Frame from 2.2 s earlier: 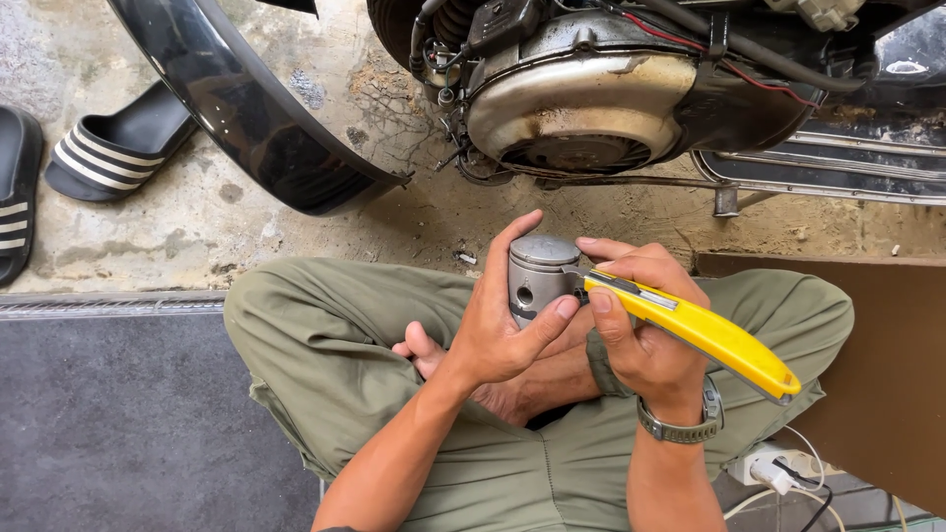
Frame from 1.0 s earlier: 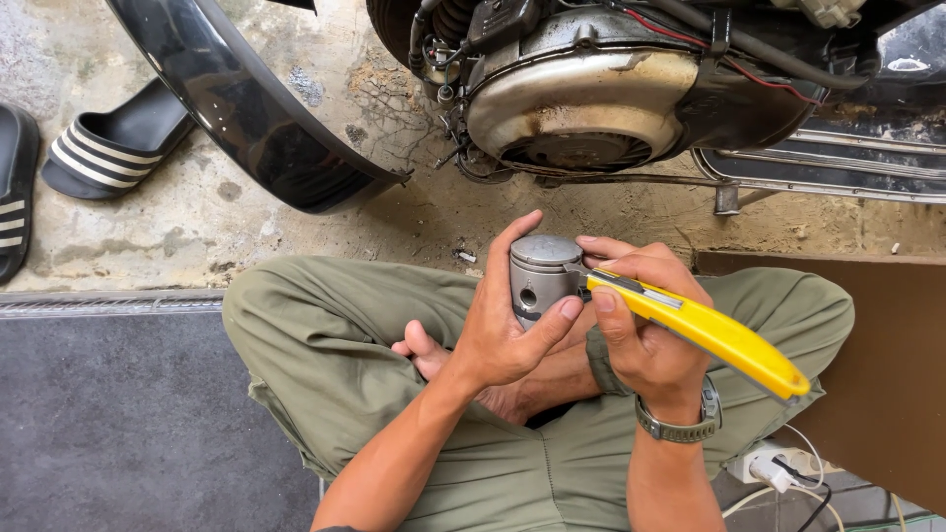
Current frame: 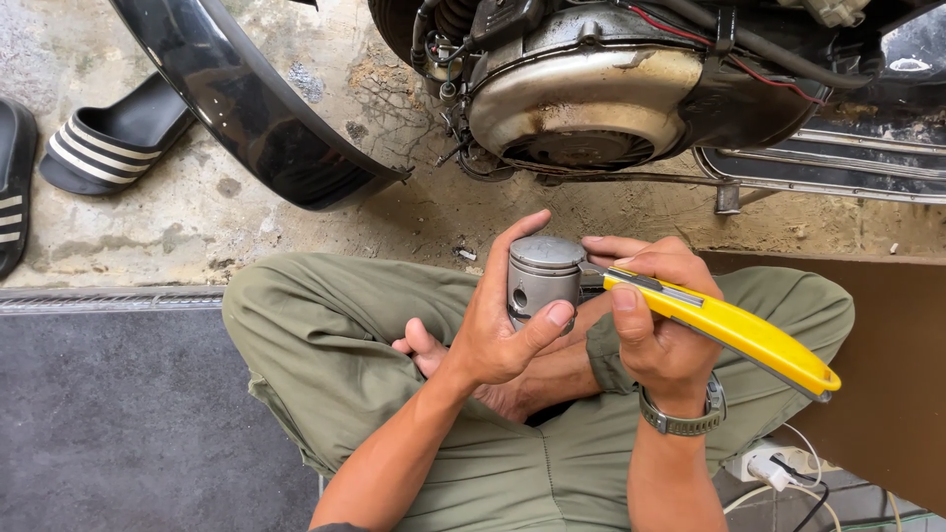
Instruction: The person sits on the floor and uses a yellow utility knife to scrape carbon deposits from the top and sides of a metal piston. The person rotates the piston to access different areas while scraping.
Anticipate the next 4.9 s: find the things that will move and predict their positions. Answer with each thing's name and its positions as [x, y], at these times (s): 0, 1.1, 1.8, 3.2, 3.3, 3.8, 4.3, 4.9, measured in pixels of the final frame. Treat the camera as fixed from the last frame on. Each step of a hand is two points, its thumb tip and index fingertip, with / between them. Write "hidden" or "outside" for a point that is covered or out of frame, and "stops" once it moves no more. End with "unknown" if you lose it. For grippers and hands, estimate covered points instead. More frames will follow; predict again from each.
yellow utility knife: [718, 324] [702, 332] [687, 338] [685, 342] [691, 344] [696, 340] [690, 347] [698, 346]
left hand: [569, 312]/[542, 216] [567, 310]/[538, 210] [548, 300]/[533, 200] [516, 304]/[547, 215] [520, 309]/[552, 219] [518, 314]/[562, 227] stops
right hand: [619, 283]/[624, 267] [607, 297]/[614, 274] [597, 292]/[607, 272] [591, 298]/[601, 280] [592, 296]/[602, 282] [590, 300]/[599, 285] [585, 305]/[596, 288] [593, 304]/[603, 287]

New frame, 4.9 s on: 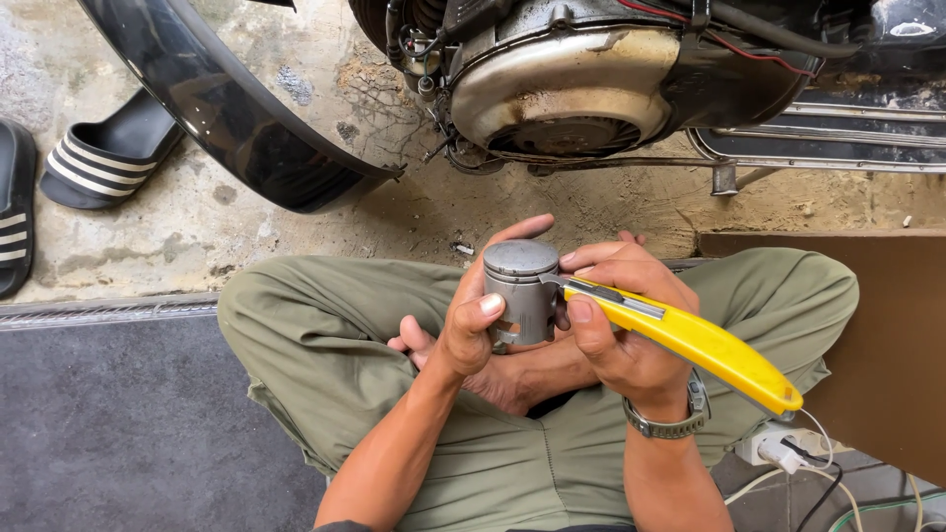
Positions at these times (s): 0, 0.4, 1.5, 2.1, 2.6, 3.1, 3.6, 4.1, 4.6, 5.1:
metal piston: [520, 288] [522, 288] [649, 447] outside outside [690, 288] [666, 258] [665, 264] [671, 272] [669, 273]
yellow utility knife: [683, 334] [689, 325] outside outside outside [866, 379] [854, 344] [858, 349] [849, 364] [849, 366]
left hand: [500, 307]/[549, 221] [502, 307]/[549, 219] [666, 508]/[685, 342] outside/[889, 463] outside [725, 303]/[691, 220] [703, 283]/[667, 200] [698, 290]/[666, 216] [702, 291]/[664, 223] [701, 292]/[660, 224]
right hand: [575, 296]/[586, 277] [576, 288]/[584, 275] outside/[790, 514] outside outside [758, 329]/[791, 306] [744, 298]/[755, 270] [745, 302]/[751, 278] [737, 307]/[751, 285] [746, 306]/[754, 286]

